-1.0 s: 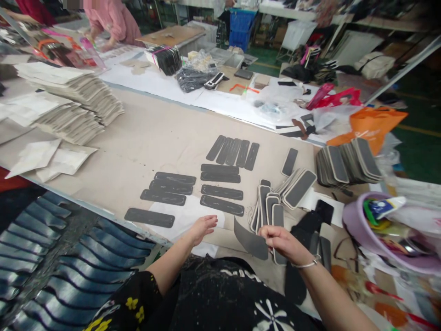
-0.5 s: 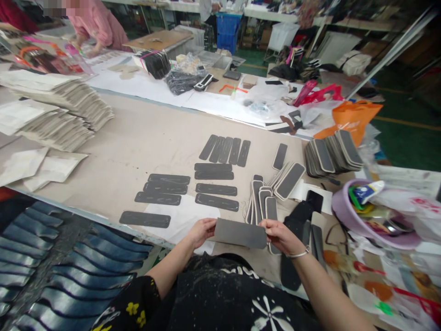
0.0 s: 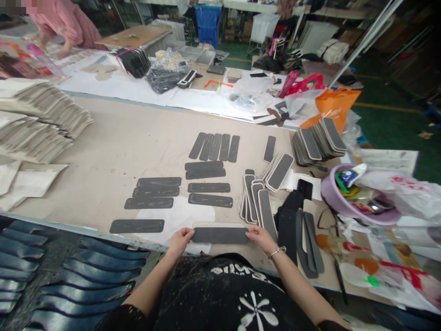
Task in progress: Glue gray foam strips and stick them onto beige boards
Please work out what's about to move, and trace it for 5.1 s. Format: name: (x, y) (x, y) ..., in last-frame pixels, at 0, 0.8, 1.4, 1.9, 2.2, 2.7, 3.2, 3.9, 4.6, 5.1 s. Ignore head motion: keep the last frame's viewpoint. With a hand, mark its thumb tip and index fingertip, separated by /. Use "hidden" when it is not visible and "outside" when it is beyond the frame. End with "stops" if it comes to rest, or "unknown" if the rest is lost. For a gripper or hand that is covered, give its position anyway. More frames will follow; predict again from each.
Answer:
right hand: (245, 234)/(251, 235) (242, 230)/(247, 232) (241, 231)/(246, 232) (241, 231)/(246, 232) (241, 231)/(246, 232) (241, 231)/(246, 232) (241, 231)/(246, 232) (241, 231)/(245, 231) (241, 230)/(245, 232) (240, 231)/(240, 230)

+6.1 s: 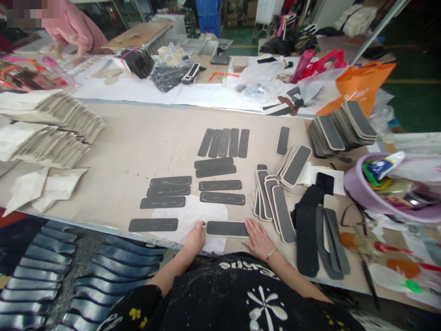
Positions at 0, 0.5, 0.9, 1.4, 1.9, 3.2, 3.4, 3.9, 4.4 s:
gray foam strip: (230, 229) (230, 229) (233, 228) (246, 213) (278, 203) stops
beige board: (230, 229) (231, 229) (233, 228) (245, 213) (278, 203) stops
beige board: hidden hidden hidden hidden hidden (221, 235) (224, 235) (227, 234) (230, 234)
black fabric piece: (307, 230) (307, 230) (307, 230) (307, 230) (310, 217) (307, 225) stops
left hand: (204, 229)/(206, 225) (217, 242)/(218, 225) (215, 242)/(217, 225) (209, 233)/(209, 220) (207, 236)/(211, 228) (185, 205)/(187, 205) (183, 184)/(184, 185) (195, 161)/(192, 162) (196, 160)/(195, 161)
right hand: (244, 240)/(245, 223) (244, 240)/(245, 223) (247, 232)/(246, 219) (260, 224)/(261, 227) (299, 232)/(311, 226) (234, 231)/(228, 223) (243, 233)/(237, 227) unknown

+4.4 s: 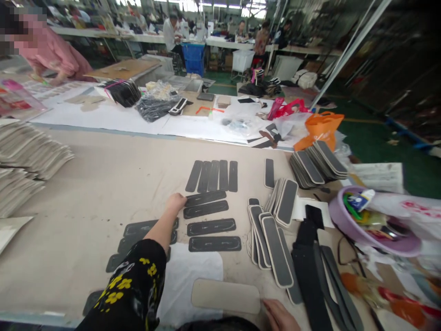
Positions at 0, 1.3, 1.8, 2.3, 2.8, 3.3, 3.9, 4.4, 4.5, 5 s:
gray foam strip: (205, 198) (250, 274) (252, 294) (238, 281) (227, 297) stops
left hand: (186, 201)/(185, 202) (244, 286)/(237, 277) (215, 283)/(213, 272) (201, 293)/(198, 292) (194, 303)/(193, 311) (194, 300)/(195, 305) stops
right hand: (268, 310)/(260, 303) (278, 300)/(271, 295) outside/(296, 329) (289, 308)/(286, 307) (258, 303)/(262, 313) stops

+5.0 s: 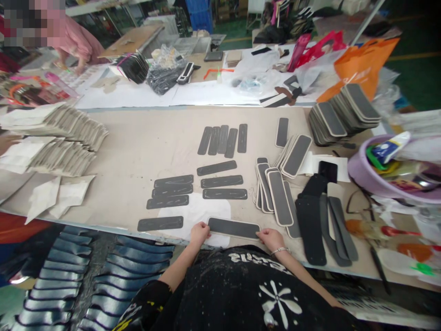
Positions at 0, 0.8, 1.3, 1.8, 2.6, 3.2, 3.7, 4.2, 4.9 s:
gray foam strip: (234, 228) (233, 228) (233, 228) (233, 228) (235, 228) (239, 228) (235, 228) (236, 229) (274, 200)
beige board: (234, 228) (234, 228) (234, 228) (234, 228) (234, 228) (239, 227) (236, 227) (237, 230) (276, 201)
left hand: (207, 228)/(208, 231) (207, 227)/(207, 231) (206, 229)/(204, 226) (203, 224)/(204, 221) (220, 238)/(222, 222) (221, 238)/(223, 222) (221, 237)/(223, 222) (221, 239)/(223, 222) (219, 234)/(222, 227)
right hand: (258, 233)/(260, 239) (258, 232)/(261, 238) (258, 233)/(260, 239) (258, 233)/(260, 239) (257, 232)/(260, 239) (224, 246)/(220, 225) (247, 244)/(248, 225) (250, 237)/(249, 219) (287, 216)/(291, 209)

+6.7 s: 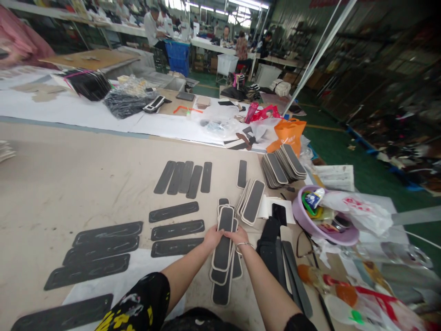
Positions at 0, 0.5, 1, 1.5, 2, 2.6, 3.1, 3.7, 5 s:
stack of foam-covered boards: (224, 248) (232, 254) (231, 260) (250, 269) (254, 279) (261, 293) (245, 283) (244, 248) hidden
left hand: (226, 230)/(225, 228) (227, 237)/(230, 239) (235, 274)/(231, 279) (258, 320)/(252, 275) unknown
right hand: (226, 232)/(230, 228) (229, 247)/(233, 240) (243, 291)/(241, 266) (245, 303)/(249, 280) unknown

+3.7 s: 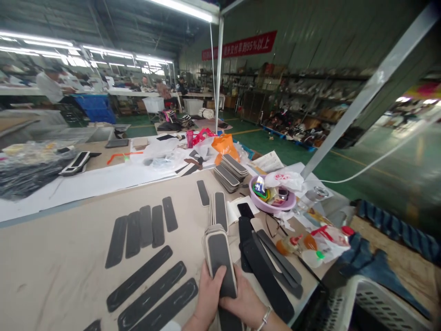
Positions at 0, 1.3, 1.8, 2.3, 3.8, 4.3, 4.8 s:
stack of foam-covered boards: (220, 262) hidden (230, 172) stops
black fabric piece: (260, 265) (260, 265) (260, 265) (260, 265) (260, 265) (260, 265) (248, 243)

